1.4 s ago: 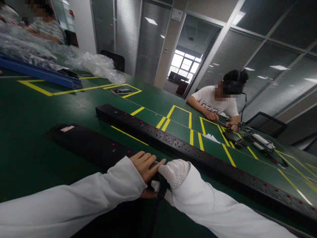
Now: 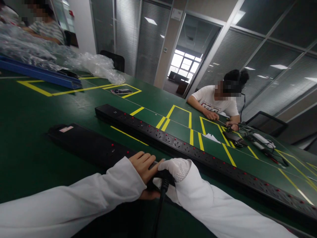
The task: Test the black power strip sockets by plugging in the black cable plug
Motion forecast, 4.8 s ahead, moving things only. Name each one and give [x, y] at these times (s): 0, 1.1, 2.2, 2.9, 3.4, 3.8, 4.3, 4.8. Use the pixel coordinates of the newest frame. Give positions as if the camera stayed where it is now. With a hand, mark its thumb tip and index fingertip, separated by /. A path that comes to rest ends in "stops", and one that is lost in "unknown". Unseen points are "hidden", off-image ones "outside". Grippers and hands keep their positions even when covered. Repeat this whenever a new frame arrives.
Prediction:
left hand: [157, 183]/[161, 162] [155, 184]/[163, 161] [154, 177]/[164, 160] [156, 186]/[164, 161] [154, 175]/[162, 161] [155, 175]/[162, 162] [155, 184]/[162, 162] [155, 181]/[162, 162]
right hand: [157, 179]/[160, 166] [157, 184]/[157, 169] stops

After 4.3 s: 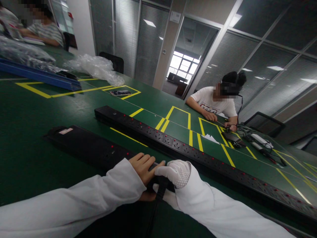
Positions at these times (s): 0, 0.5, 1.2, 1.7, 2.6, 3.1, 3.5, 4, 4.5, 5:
black cable plug: [162, 182] [163, 182] [163, 182] [163, 181] [164, 179] [163, 179] [164, 179] [166, 178] [171, 175] [186, 165]
left hand: [155, 185]/[162, 163] [155, 182]/[162, 163] [154, 177]/[162, 162] [156, 184]/[161, 163] [154, 177]/[157, 166] [153, 171]/[157, 165] [155, 183]/[157, 166] [157, 186]/[157, 168] [158, 189]/[162, 164] [158, 192]/[164, 162]
right hand: [157, 185]/[155, 171] [157, 185]/[156, 171] [158, 185]/[156, 170] [158, 184]/[157, 168] [157, 186]/[158, 166] [158, 186]/[157, 167] [158, 184]/[157, 166] [159, 182]/[158, 165] [166, 174]/[162, 167] [182, 150]/[178, 159]

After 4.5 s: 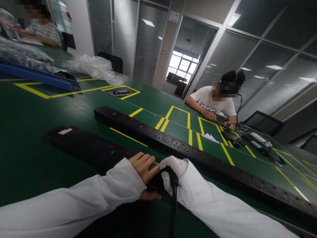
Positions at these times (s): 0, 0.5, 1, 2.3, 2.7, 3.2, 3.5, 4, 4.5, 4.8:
black cable plug: [171, 174] [186, 164] [186, 158] [174, 170] [170, 173] [161, 186] [162, 185] [165, 180] [168, 182] [168, 181]
black power strip with label: [153, 178] [153, 178] [154, 177] [146, 172] [146, 172] [146, 172] [145, 172] [142, 173] stops
left hand: [158, 189]/[162, 164] [158, 192]/[164, 162] [160, 191]/[164, 160] [162, 188]/[161, 160] [162, 188]/[159, 164] [157, 173]/[156, 168] [154, 172]/[155, 169] [150, 188]/[160, 163] [151, 189]/[161, 160] [152, 186]/[161, 160]
right hand: [165, 174]/[162, 167] [181, 150]/[178, 159] [186, 145]/[181, 151] [164, 157]/[154, 158] [157, 165]/[153, 156] [152, 180]/[147, 160] [151, 182]/[146, 162] [156, 183]/[157, 154] [160, 186]/[163, 168] [162, 184]/[165, 170]

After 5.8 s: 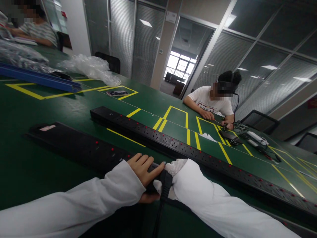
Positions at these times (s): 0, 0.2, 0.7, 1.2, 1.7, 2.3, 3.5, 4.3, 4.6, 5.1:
right hand: [157, 179]/[167, 170] [155, 179]/[166, 167] [157, 179]/[166, 168] [158, 176]/[165, 167] [161, 172]/[167, 169] [158, 187]/[162, 171] [157, 187]/[162, 169] [157, 187]/[162, 171] [158, 187]/[161, 173] [158, 188]/[161, 174]

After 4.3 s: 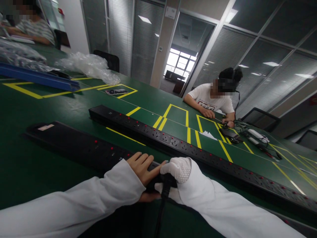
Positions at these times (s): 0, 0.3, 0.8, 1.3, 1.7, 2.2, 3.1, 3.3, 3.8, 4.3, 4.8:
right hand: [158, 186]/[162, 170] [159, 186]/[162, 171] [159, 187]/[162, 173] [158, 186]/[163, 171] [159, 184]/[163, 170] [159, 184]/[163, 171] [159, 185]/[162, 171] [159, 185]/[162, 171] [158, 186]/[162, 169] [158, 186]/[160, 168] [165, 176]/[164, 166]

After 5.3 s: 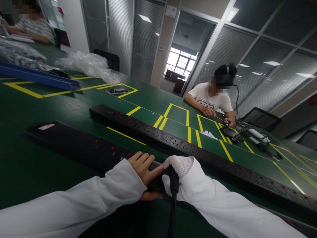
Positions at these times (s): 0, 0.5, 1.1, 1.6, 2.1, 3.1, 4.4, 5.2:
black cable plug: [174, 172] [178, 169] [196, 164] [195, 161] [184, 163] [153, 161] [150, 176] [150, 176]
black power strip with label: [139, 172] [139, 172] [138, 171] [136, 171] [130, 171] [113, 164] [110, 164] [109, 165]
left hand: [156, 187]/[162, 165] [157, 189]/[166, 163] [154, 190]/[166, 162] [180, 198]/[179, 163] [168, 196]/[170, 162] [148, 183]/[145, 159] [144, 182]/[149, 158] [141, 180]/[141, 163]

